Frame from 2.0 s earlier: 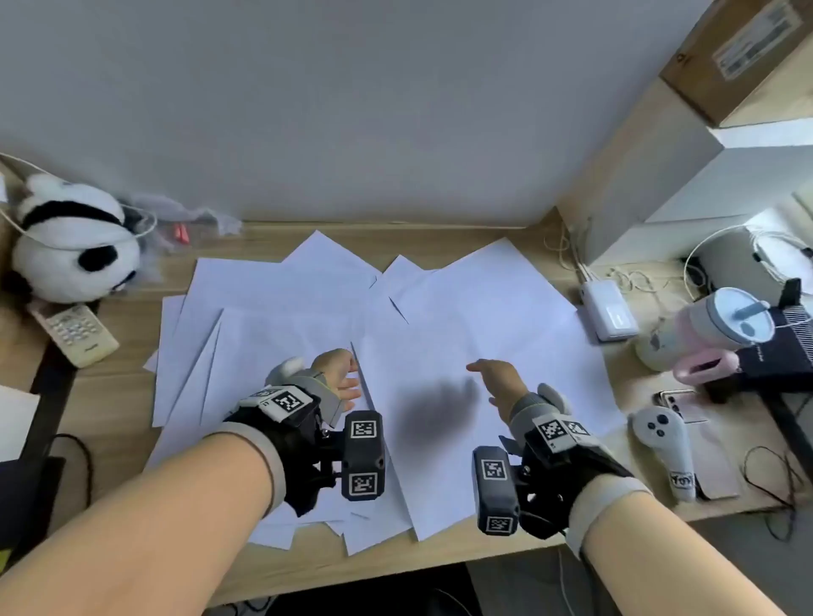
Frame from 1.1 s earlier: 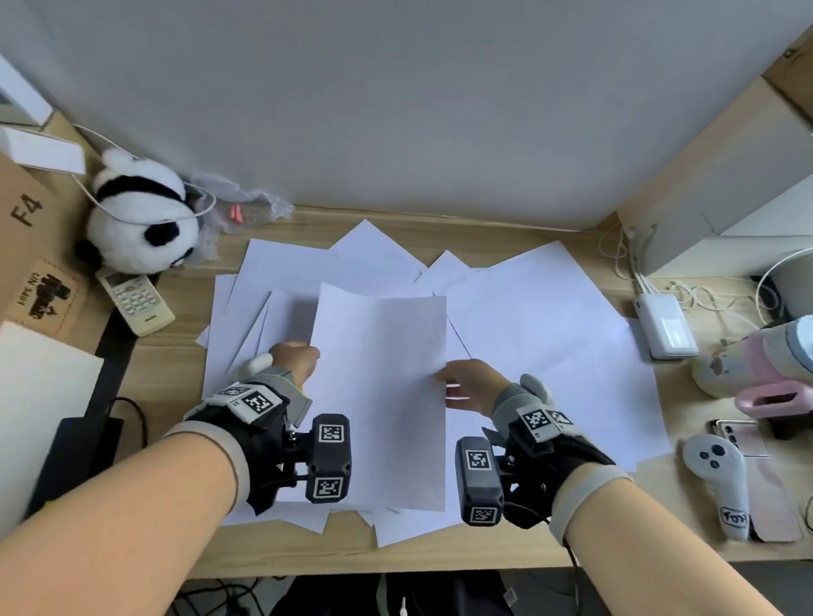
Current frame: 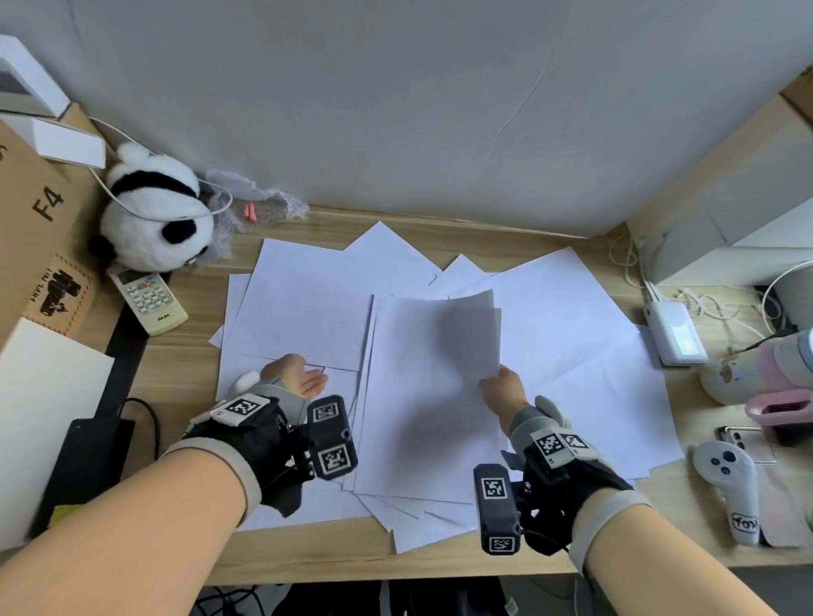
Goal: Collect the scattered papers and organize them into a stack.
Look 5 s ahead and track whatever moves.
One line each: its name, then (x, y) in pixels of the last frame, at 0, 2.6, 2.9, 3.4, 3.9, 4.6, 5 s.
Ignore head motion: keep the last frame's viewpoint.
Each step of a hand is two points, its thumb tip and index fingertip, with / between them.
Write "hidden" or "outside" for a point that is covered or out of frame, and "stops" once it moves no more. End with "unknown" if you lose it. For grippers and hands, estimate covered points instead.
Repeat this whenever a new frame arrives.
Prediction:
stack of white papers: (429, 396) (469, 383) (474, 366) (467, 368) (456, 374) (424, 378) (477, 421)
white paper sheet: (318, 305) (318, 305) (318, 305) (336, 290) (319, 267) hidden hidden
left hand: (305, 365)/(327, 375) (332, 342)/(281, 340) (333, 356)/(289, 332) (291, 323)/(237, 302) (243, 289)/(258, 275) (335, 291)/(347, 297) (347, 360)/(348, 363)
right hand: (487, 386)/(473, 376) (528, 369)/(513, 359) (533, 354)/(521, 344) (523, 356)/(510, 350) (509, 352)/(498, 344) (475, 340)/(472, 347) (532, 401)/(537, 384)

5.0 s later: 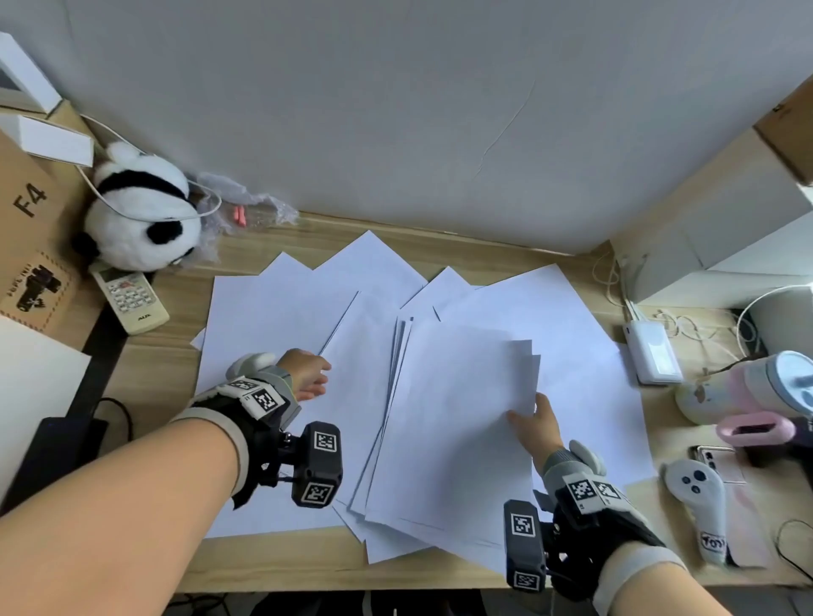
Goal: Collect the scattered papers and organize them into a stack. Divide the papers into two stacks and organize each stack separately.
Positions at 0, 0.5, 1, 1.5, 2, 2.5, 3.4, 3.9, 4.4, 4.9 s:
stack of white papers: (455, 432) (445, 434) (398, 409) (402, 374) (421, 315) (426, 312) (416, 389) (392, 394) (422, 388) (395, 388)
white paper sheet: (356, 375) (365, 360) hidden hidden hidden hidden hidden hidden hidden hidden
white paper sheet: (533, 315) (533, 315) (533, 315) (533, 315) (533, 315) (533, 315) (552, 328) (529, 327) (584, 403) (584, 403)
left hand: (327, 366)/(329, 370) (342, 363)/(348, 362) (355, 388)/(319, 375) (353, 364)/(344, 355) (375, 330)/(367, 310) (373, 329)/(375, 320) (375, 382)/(356, 375) (346, 401)/(327, 391) (370, 407)/(359, 397) (326, 399)/(321, 387)
right hand: (509, 413)/(515, 397) (498, 432)/(501, 408) (448, 410)/(441, 400) (441, 377)/(439, 370) (463, 332)/(469, 320) (457, 349)/(459, 339) (515, 388)/(518, 391) (524, 409)/(521, 404) (522, 418)/(517, 420) (567, 450)/(603, 445)

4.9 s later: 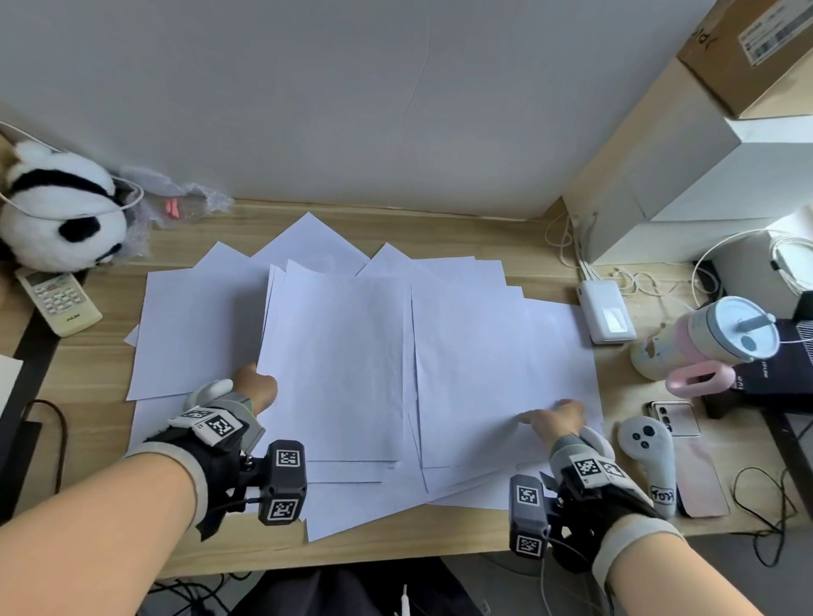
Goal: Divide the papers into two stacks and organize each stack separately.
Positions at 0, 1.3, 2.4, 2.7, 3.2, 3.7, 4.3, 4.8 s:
stack of white papers: (337, 368) (377, 361) (419, 289) (453, 350) (430, 377) (412, 356) (387, 355) (352, 361)
white paper sheet: hidden hidden (367, 400) (367, 400) (357, 323) hidden hidden hidden
left hand: (260, 384)/(260, 373) (317, 382)/(311, 372) (356, 313)/(355, 298) (299, 350)/(294, 333) (319, 373)/(318, 369) (337, 386)/(350, 369) (218, 363)/(226, 354) (186, 376)/(110, 381)
right hand: (518, 416)/(557, 408) (449, 365)/(452, 367) (462, 309)/(453, 312) (495, 358)/(492, 362) (473, 386)/(470, 386) (457, 365)/(461, 362) (434, 379)/(428, 374) (400, 380)/(392, 376)

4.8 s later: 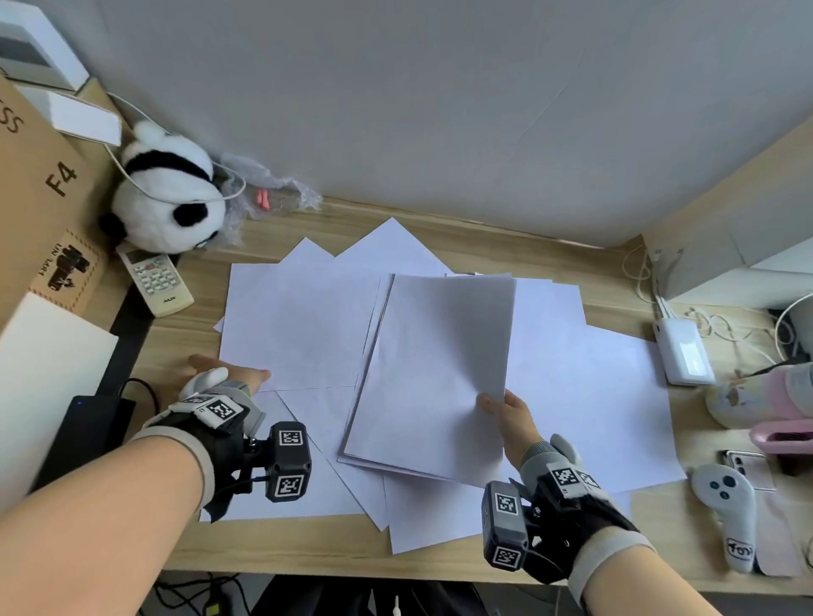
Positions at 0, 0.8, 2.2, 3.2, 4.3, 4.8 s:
stack of white papers: (434, 375) (432, 323) (444, 283) (434, 313) (541, 432) (545, 434)
white paper sheet: (299, 326) (297, 301) hidden hidden hidden hidden
white paper sheet: (432, 511) (432, 511) (432, 511) (432, 511) (432, 511) (528, 393)
left hand: (270, 370)/(196, 366) (261, 301)/(267, 301) (377, 319)/(350, 313) (383, 345)/(376, 329) (475, 388)/(474, 390) (474, 383)/(480, 388)
right hand: (482, 399)/(476, 395) (501, 337)/(494, 333) (494, 318)/(505, 287) (471, 347)/(465, 341) (590, 466)/(580, 451) (576, 466)/(569, 462)

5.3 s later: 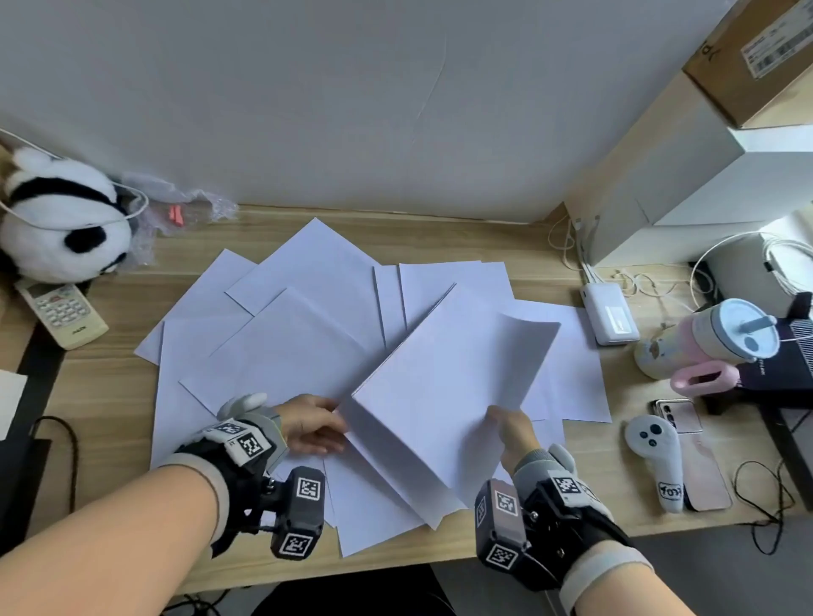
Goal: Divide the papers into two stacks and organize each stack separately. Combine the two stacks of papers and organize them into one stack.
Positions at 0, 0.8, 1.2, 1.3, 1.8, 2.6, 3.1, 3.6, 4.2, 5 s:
stack of white papers: (455, 387) (442, 385) (434, 429) (438, 430) (460, 406) (433, 409) (405, 384) (453, 337) (454, 338) (444, 255)
white paper sheet: (368, 508) (368, 508) (368, 508) (368, 508) (361, 521) (358, 333) hidden hidden hidden hidden
left hand: (350, 428)/(351, 413) (372, 392)/(387, 379) (359, 397)/(363, 401) (367, 399)/(364, 412) (367, 426)/(359, 389) (352, 389)/(356, 379) (356, 393)/(353, 383) (409, 352)/(399, 343) (404, 340)/(388, 334) (367, 299)/(364, 289)
right hand: (490, 418)/(485, 415) (487, 405)/(491, 415) (474, 449)/(469, 452) (473, 446)/(473, 449) (497, 432)/(488, 425) (482, 420)/(472, 413) (499, 387)/(493, 383) (531, 360)/(536, 359) (517, 352)/(523, 362) (455, 307)/(454, 291)

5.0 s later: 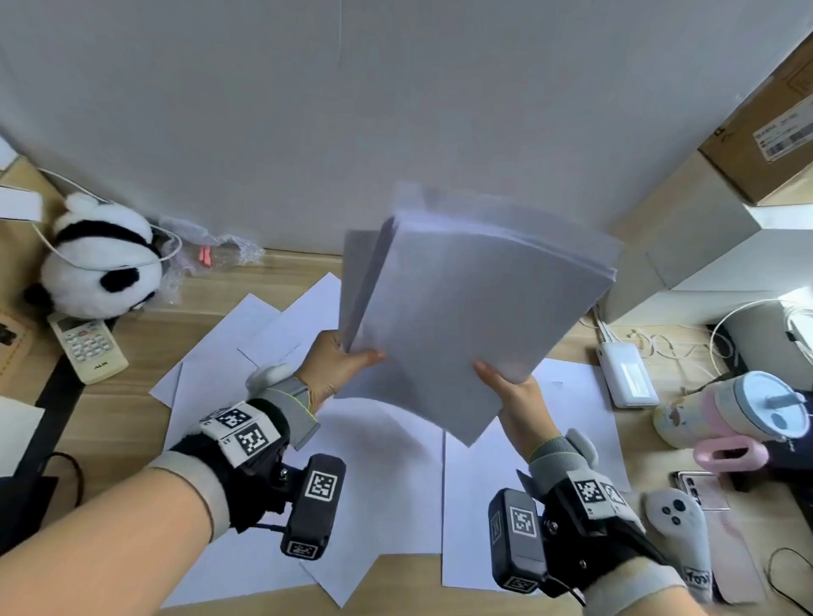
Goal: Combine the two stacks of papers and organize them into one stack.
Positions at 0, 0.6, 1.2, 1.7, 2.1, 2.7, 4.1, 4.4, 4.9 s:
stack of white papers: (464, 315) (395, 357) (395, 359) (412, 409) (382, 450) (370, 448) (339, 366) (368, 388) (421, 411)
white paper sheet: (356, 508) (356, 508) (356, 508) (356, 508) (356, 508) (303, 357) hidden hidden hidden
white paper sheet: (480, 489) (480, 489) (480, 489) (480, 489) (480, 489) (480, 489) (483, 483) (490, 489) (515, 410)
left hand: (385, 353)/(383, 344) (351, 362)/(344, 349) (346, 367)/(346, 361) (307, 397)/(317, 394) (240, 434)/(219, 404) (263, 385)/(263, 371) (290, 391)/(277, 389) (314, 411)/(304, 404) (360, 423)/(366, 409)
right hand: (473, 367)/(472, 350) (437, 364)/(439, 356) (421, 389)/(425, 375) (467, 418)/(455, 415) (440, 432)/(429, 430) (436, 430)/(429, 434) (519, 471)/(556, 463) (533, 495)/(556, 485) (498, 436)/(483, 432)

